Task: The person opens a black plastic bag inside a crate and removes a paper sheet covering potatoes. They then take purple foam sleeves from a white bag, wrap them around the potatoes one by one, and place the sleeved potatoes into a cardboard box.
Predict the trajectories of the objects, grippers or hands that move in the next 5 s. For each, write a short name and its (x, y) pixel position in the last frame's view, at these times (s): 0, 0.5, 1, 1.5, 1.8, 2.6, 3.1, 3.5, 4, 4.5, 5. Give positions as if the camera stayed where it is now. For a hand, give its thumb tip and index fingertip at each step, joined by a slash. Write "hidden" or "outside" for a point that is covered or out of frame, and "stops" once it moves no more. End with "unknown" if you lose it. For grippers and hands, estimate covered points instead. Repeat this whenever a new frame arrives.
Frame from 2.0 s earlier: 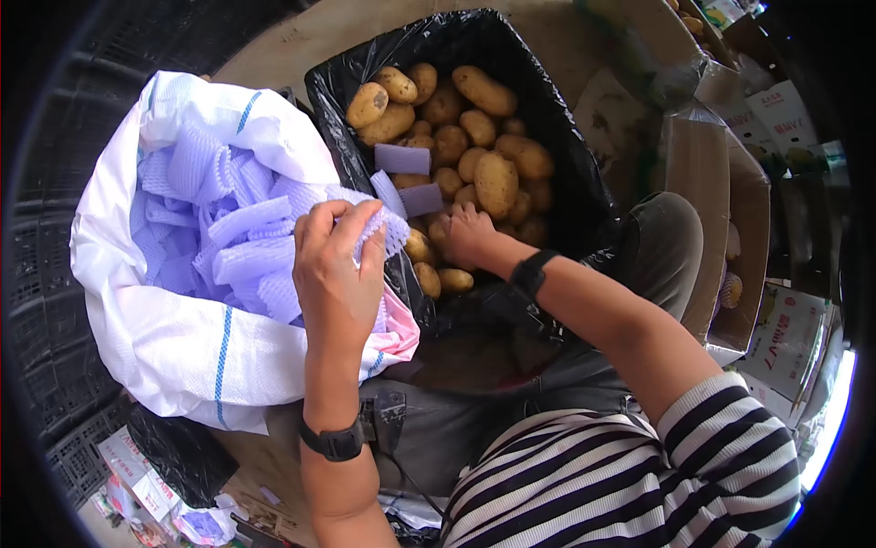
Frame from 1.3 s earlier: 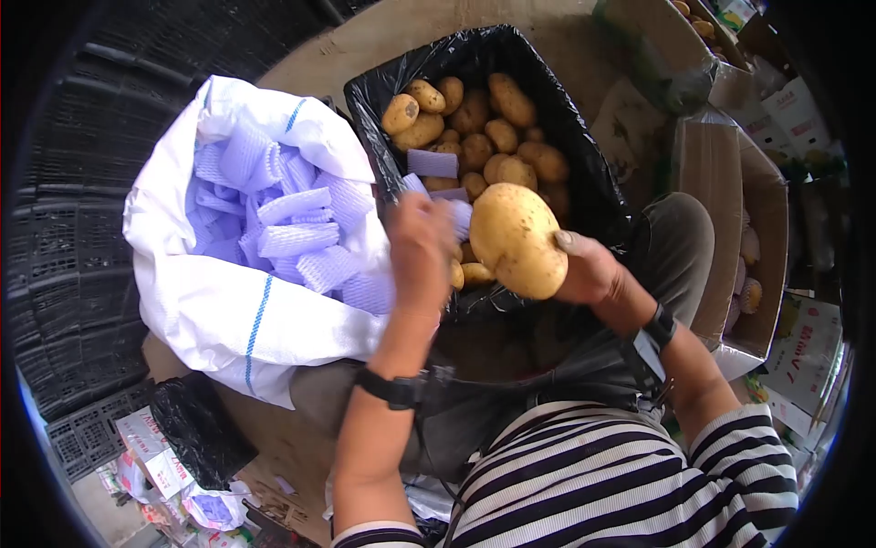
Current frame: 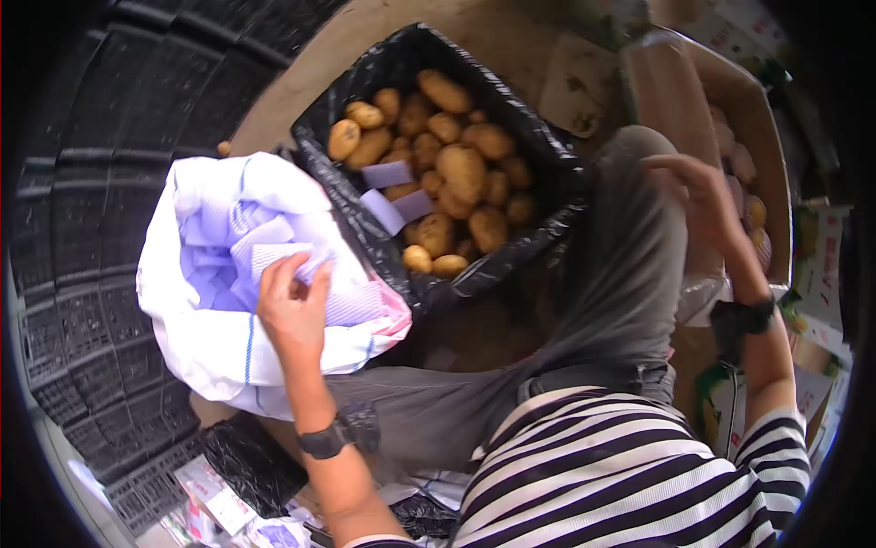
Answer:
small yellow potato: (418, 259) (412, 239) (420, 258) (415, 224) (435, 202) hidden hidden hidden hidden hidden hidden
oblong yellow potato: (449, 266) (449, 266) (436, 262) (421, 258) (393, 230) (416, 240) (473, 273) (702, 193) hidden hidden hidden
purple foam sleeve: (290, 266) (313, 273) (320, 253) (306, 243) (381, 207) (385, 216) (439, 278) (704, 187) hidden hidden hidden
yellow potato: hidden hidden hidden hidden hidden hidden hidden hidden (431, 232) (419, 243) (466, 279)
purple foam sleeve: hidden hidden hidden hidden hidden hidden hidden hidden (303, 256) (310, 261) (435, 264)
left hand: (325, 271)/(304, 260) (310, 282)/(304, 256) (319, 262)/(312, 236) (309, 251)/(299, 226) (367, 234)/(391, 219) (365, 238)/(374, 228) (433, 260)/(433, 253) (310, 271)/(300, 242) (333, 251)/(307, 239) (314, 267)/(306, 251) (426, 250)/(433, 250)
right hand: (656, 186)/(648, 173) (424, 260)/(413, 239) (409, 266)/(435, 263) (412, 211)/(413, 241) (458, 188)/(426, 205) (415, 266)/(405, 250) (482, 293)/(459, 268) (701, 222)/(715, 182) (692, 176)/(686, 164) (430, 242)/(413, 231) (481, 261)/(456, 264)

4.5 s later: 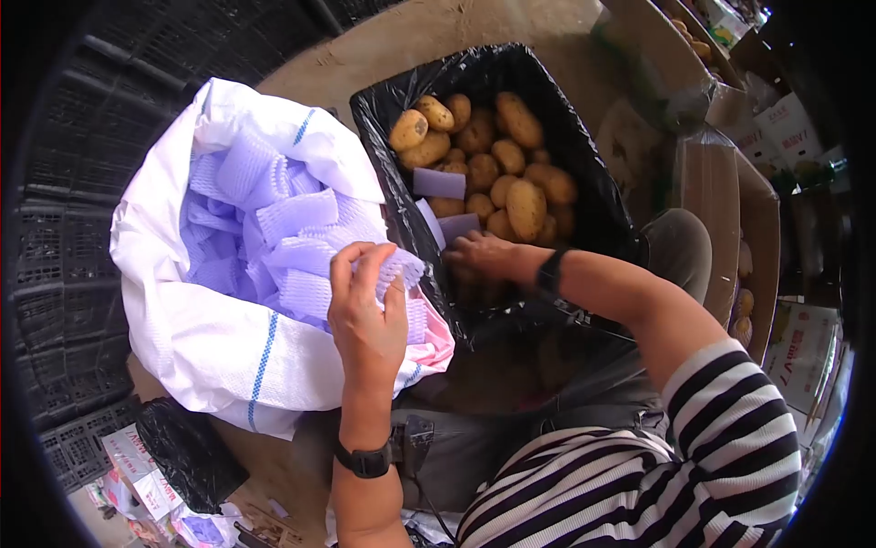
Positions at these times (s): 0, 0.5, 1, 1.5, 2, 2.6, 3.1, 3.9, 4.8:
yellow potato: (465, 269) (594, 339) (758, 316) hidden hidden hidden hidden hidden hidden
purple foam sleeve: (393, 269) (532, 309) (749, 309) hidden hidden hidden hidden hidden hidden
yellow potato: (542, 270) (542, 270) (542, 270) (530, 267) (530, 275) (563, 329) (757, 309) hidden hidden
purple foam sleeve: hidden hidden (389, 313) (399, 321) (391, 284) (552, 314) (763, 309) hidden hidden
large yellow potato: (526, 208) (526, 208) (526, 208) (526, 208) (526, 208) (526, 208) (526, 208) (501, 232) (538, 297)
purple foam sleeve: hidden hidden hidden hidden hidden hidden (314, 264) (365, 250) (492, 273)
left hand: (395, 278)/(392, 255) (532, 293)/(530, 293) (398, 314)/(382, 291) (424, 326)/(394, 308) (413, 303)/(408, 279) (566, 330)/(561, 317) (329, 288)/(322, 263) (361, 272)/(362, 234) (489, 278)/(488, 269)
right hand: (471, 270)/(454, 253) (599, 322)/(556, 315) (741, 323)/(747, 319) (559, 272)/(546, 262) (546, 279)/(528, 261) (574, 347)/(562, 316) (761, 315)/(772, 308) (491, 246)/(485, 211) (564, 306)/(518, 283)

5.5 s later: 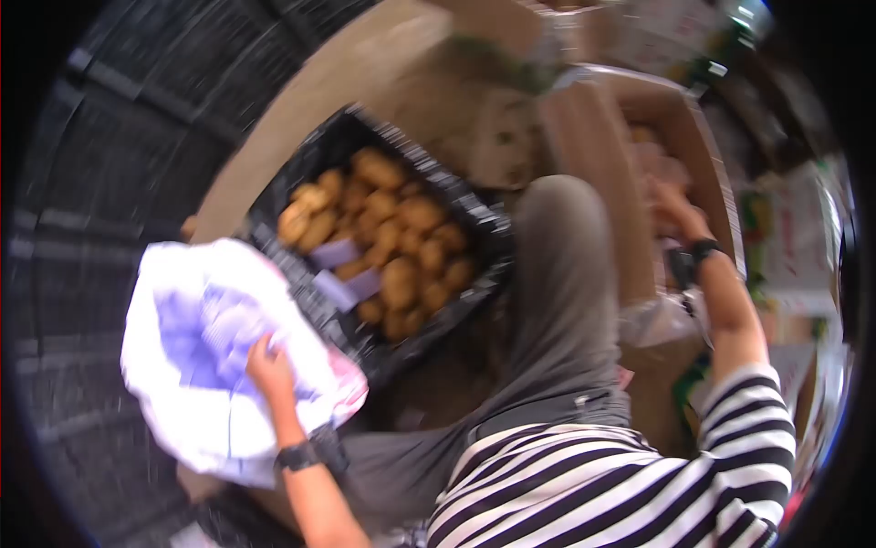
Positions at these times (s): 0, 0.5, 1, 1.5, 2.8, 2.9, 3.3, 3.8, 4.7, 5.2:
large oval yellow potato: (398, 284) (398, 289) (401, 350) (451, 318) hidden hidden hidden hidden hidden hidden
purple foam sleeve: (260, 336) (243, 325) (364, 316) (461, 321) hidden hidden hidden hidden hidden hidden
spotted yellow potato: hidden hidden (394, 266) hidden (410, 272) (390, 293) (412, 329) (651, 171) hidden hidden
purple foam sleeve: hidden hidden hidden hidden (258, 337) (281, 325) (381, 324) (650, 170) hidden hidden
small yellow potato: hidden hidden hidden hidden hidden hidden hidden hidden (347, 231) (335, 257)
left hand: (273, 349)/(267, 335) (254, 347)/(239, 319) (369, 326)/(367, 319) (437, 353)/(419, 341) (265, 346)/(258, 327) (287, 334)/(281, 320) (375, 331)/(374, 323) (271, 305)/(247, 293) (247, 326)/(237, 302) (252, 321)/(242, 297)
right hand: (652, 201)/(645, 182) (401, 288)/(378, 287) (408, 345)/(381, 350) (487, 306)/(473, 299) (417, 278)/(410, 269) (383, 296)/(383, 294) (410, 345)/(400, 320) (648, 207)/(651, 186) (372, 257)/(359, 249) (343, 268)/(342, 257)

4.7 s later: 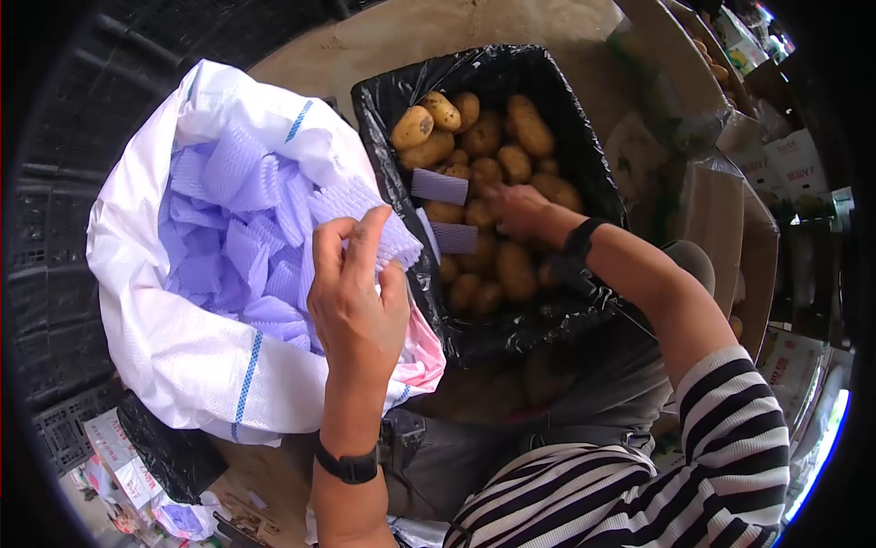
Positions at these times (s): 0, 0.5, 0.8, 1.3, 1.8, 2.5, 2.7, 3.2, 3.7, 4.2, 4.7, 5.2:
small yellow potato: (486, 175) (489, 206) (717, 162) hidden hidden hidden hidden hidden hidden hidden hidden hidden
small yellow potato: hidden (522, 244) (707, 190) hidden hidden hidden hidden hidden hidden hidden hidden hidden
oval yellow potato: (515, 163) (515, 163) (515, 163) (515, 163) (511, 173) (545, 267) (561, 301) (770, 260) hidden hidden hidden hidden
purple foam sleeve: (370, 222) (381, 226) (386, 228) (388, 223) (363, 215) (439, 214) (509, 265) (769, 256) hidden hidden hidden hidden
blemished yellow potato: hidden hidden hidden (453, 180) (453, 180) (453, 180) (453, 180) (453, 180) (453, 180) (456, 190) (592, 296) (700, 280)
purple foam sleeve: (454, 238) (454, 238) (454, 238) (454, 238) (454, 238) (454, 238) (454, 238) (471, 232) (496, 223) (381, 230) (539, 252) (713, 280)
left hand: (375, 262)/(383, 213) (380, 254)/(385, 207) (396, 256)/(393, 218) (385, 239)/(389, 200) (374, 247)/(376, 206) (446, 242)/(460, 216) (518, 284)/(516, 275) (504, 238)/(497, 210) (507, 255)/(507, 235) (374, 275)/(384, 228) (527, 270)/(539, 242) (551, 262)/(542, 241)
right hand: (502, 222)/(488, 202) (500, 226)/(490, 209) (703, 191)/(702, 160) (554, 157)/(542, 130) (513, 190)/(506, 158) (573, 276)/(517, 261) (581, 307)/(533, 292) (760, 259)/(770, 252) (646, 193)/(641, 175) (468, 199)/(460, 173) (624, 293)/(572, 279) (705, 290)/(723, 271)

